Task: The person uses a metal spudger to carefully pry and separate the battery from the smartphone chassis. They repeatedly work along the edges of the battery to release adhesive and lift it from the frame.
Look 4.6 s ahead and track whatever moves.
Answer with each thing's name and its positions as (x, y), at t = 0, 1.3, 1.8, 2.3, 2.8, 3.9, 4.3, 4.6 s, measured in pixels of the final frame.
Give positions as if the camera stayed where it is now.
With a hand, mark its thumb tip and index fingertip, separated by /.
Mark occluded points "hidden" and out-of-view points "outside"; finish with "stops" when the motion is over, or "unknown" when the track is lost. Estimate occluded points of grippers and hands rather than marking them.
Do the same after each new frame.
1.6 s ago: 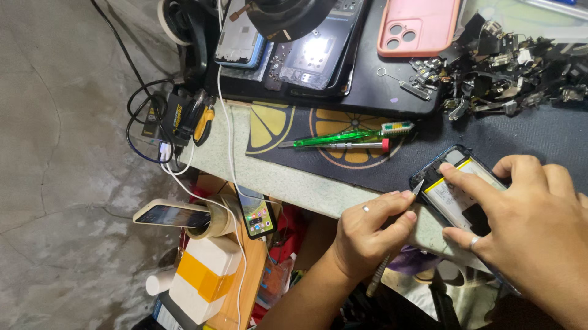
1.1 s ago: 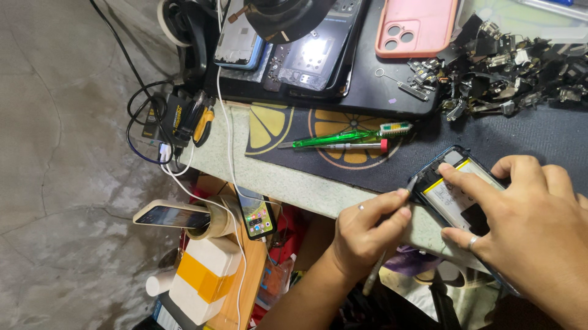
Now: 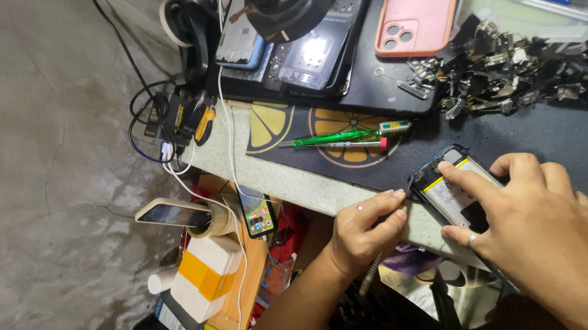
opened smartphone with exposed battery: (479, 215) (482, 218) (483, 218) (485, 217) (486, 218) (488, 216) (494, 210) (499, 203)
metal craft knife with pointed blade: (385, 240) (383, 242) (396, 246) (395, 244) (392, 241) (395, 241) (380, 242) (383, 244)
left hand: (404, 217)/(403, 211) (410, 211)/(398, 216) (419, 213)/(403, 218) (421, 211)/(404, 219) (419, 209)/(399, 220) (417, 219)/(412, 218) (400, 226)/(397, 218) (406, 233)/(408, 215)
right hand: (451, 232)/(451, 168) (455, 231)/(453, 170) (458, 230)/(454, 170) (461, 231)/(455, 168) (463, 232)/(454, 170) (461, 230)/(456, 169) (464, 235)/(447, 172) (437, 217)/(446, 169)

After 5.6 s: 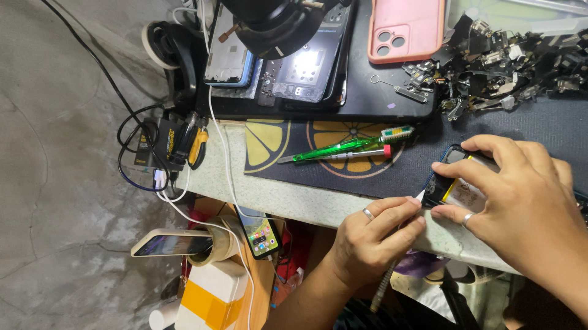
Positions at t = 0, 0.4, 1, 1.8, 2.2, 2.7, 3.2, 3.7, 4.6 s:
opened smartphone with exposed battery: (503, 198) (502, 194) (503, 194) (503, 196) (503, 196) (523, 200) (522, 200) (518, 198) (505, 196)
metal craft knife with pointed blade: (398, 251) (406, 248) (404, 251) (406, 255) (407, 251) (380, 223) (384, 237) (395, 238) (395, 246)
left hand: (412, 238)/(422, 217) (419, 227)/(426, 213) (417, 236)/(424, 221) (421, 221)/(420, 214) (419, 224)/(423, 209) (422, 203)/(408, 202) (411, 214)/(413, 204) (423, 213)/(425, 204) (420, 210)/(415, 208)

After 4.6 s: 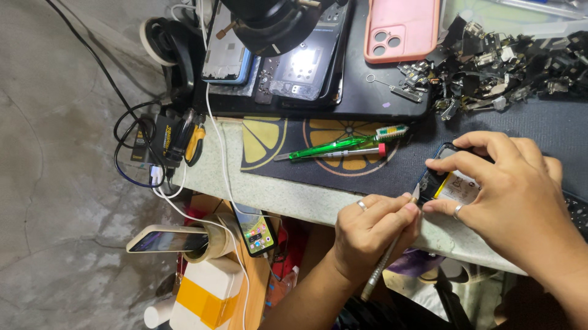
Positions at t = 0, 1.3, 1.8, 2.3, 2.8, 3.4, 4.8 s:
opened smartphone with exposed battery: (500, 196) (501, 197) (512, 200) (516, 201) (514, 200) (512, 200) (508, 197)
right hand: (430, 210)/(438, 169) (431, 210)/(441, 168) (430, 213)/(437, 168) (431, 212)/(439, 167) (430, 208)/(439, 166) (429, 209)/(445, 158) (434, 208)/(444, 161)

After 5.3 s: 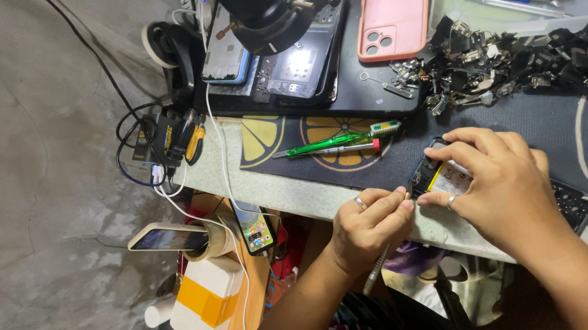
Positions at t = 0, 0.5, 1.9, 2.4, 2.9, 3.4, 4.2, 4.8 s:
opened smartphone with exposed battery: (498, 188) (497, 188) (501, 180) (496, 178) (495, 179) (495, 177) (509, 196) (512, 202)
metal craft knife with pointed blade: (389, 238) (378, 238) (300, 194) (319, 138) (316, 148) stops
left hand: (409, 207)/(409, 200) (401, 209)/(402, 203) (330, 158)/(323, 162) (315, 135)/(303, 129) (314, 139)/(322, 130) (306, 139)/(305, 133) (411, 204)/(409, 190) (414, 198)/(412, 180)
right hand: (424, 203)/(435, 155) (426, 202)/(435, 157) (431, 192)/(423, 171) (449, 187)/(427, 174) (438, 180)/(434, 172) (437, 182)/(437, 172) (422, 198)/(423, 188) (432, 194)/(435, 187)

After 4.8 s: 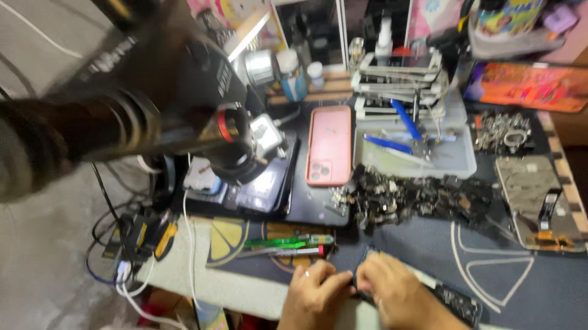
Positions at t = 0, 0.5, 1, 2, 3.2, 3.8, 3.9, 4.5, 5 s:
opened smartphone with exposed battery: (419, 291) (421, 294) (418, 293) (412, 286) (414, 285) (409, 281) (411, 287) stops
thin double-ended metal spudger: (409, 158) (409, 158) (409, 158) (409, 158) (409, 158) (372, 216) (365, 227) (317, 303) outside
left hand: (353, 289)/(349, 273) (358, 290)/(362, 278) (350, 279)/(355, 274) (373, 137)/(369, 140) (363, 138)/(360, 141) (352, 132)/(349, 130) (365, 146)/(374, 139) (360, 303)/(355, 297) outside/(357, 328)
right hand: (365, 285)/(366, 280) (473, 203)/(486, 204) (420, 204)/(427, 206) (353, 278)/(362, 273) (356, 276)/(365, 271) (365, 261)/(373, 258) (376, 255)/(383, 250) (367, 295)/(364, 292) (367, 308)/(363, 308)

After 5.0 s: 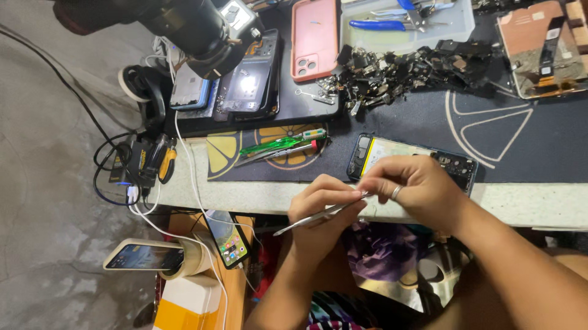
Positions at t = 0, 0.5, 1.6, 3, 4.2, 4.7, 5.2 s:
thin double-ended metal spudger: (322, 215) (316, 199) (339, 196) (340, 206) (337, 213) (322, 199) (333, 206)
left hand: (362, 206)/(354, 195) (341, 186)/(336, 179) (348, 180)/(344, 178) (345, 180)/(341, 175) (348, 179)/(340, 180) (344, 173)/(336, 173) (347, 178)/(340, 179)
right hand: (367, 185)/(363, 189) (373, 174)/(369, 148) (366, 180)/(358, 149) (363, 179)/(357, 147) stops

